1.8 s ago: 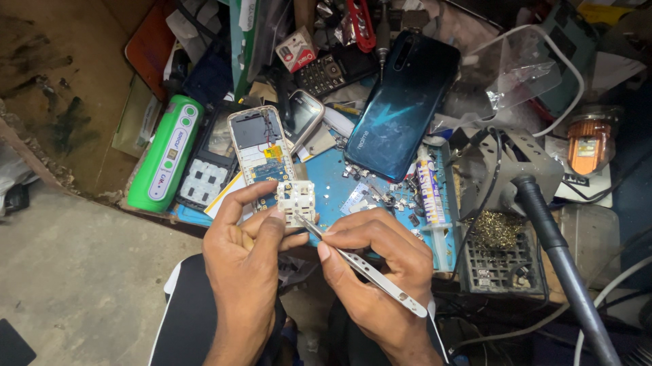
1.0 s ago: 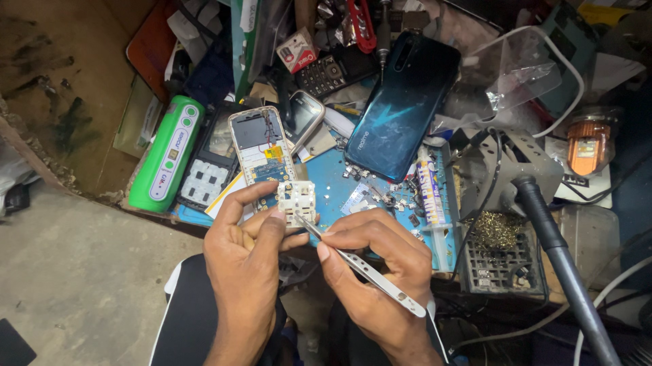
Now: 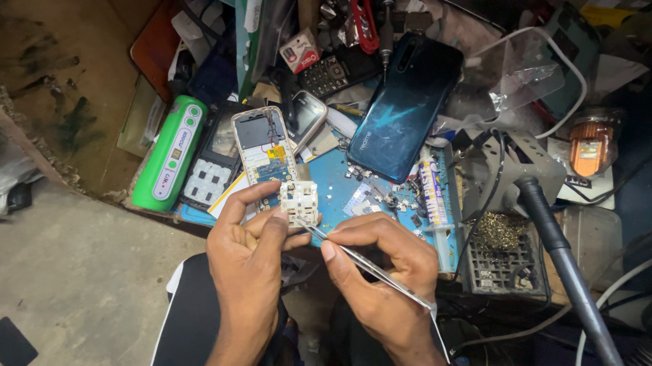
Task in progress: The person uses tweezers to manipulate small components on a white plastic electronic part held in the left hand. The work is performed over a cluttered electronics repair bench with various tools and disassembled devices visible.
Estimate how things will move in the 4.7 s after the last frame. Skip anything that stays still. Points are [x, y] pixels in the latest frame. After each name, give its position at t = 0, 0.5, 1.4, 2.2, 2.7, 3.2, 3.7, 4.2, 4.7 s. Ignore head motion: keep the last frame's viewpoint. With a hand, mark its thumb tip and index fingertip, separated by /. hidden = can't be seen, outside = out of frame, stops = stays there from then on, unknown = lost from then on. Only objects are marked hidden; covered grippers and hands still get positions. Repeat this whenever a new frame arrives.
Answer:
metal tweezers: [366, 264] [365, 263] [364, 262] [400, 263] [381, 241] [379, 242] stops
right hand: [326, 247]/[336, 238] [326, 244]/[335, 237] [327, 242]/[336, 238] [359, 233]/[370, 225] [351, 219]/[357, 217] stops

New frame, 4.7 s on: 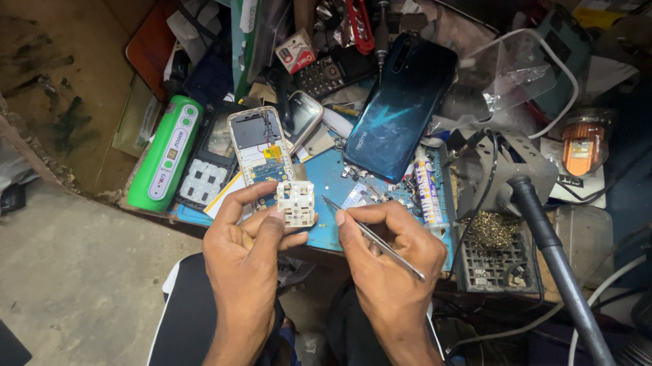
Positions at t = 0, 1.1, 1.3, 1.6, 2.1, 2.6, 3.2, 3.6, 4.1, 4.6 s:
metal tweezers: [373, 238] [387, 254] [385, 250] [383, 248] [383, 243] [382, 233] [384, 230] [384, 246] [383, 256] [383, 256]
right hand: [345, 217]/[353, 214] [342, 231]/[349, 235] [341, 229]/[348, 233] [338, 228]/[345, 232] [341, 224]/[345, 229] [345, 212]/[349, 228] [350, 207]/[351, 226] [347, 233]/[355, 220] [341, 240]/[345, 235] [340, 241]/[346, 234]

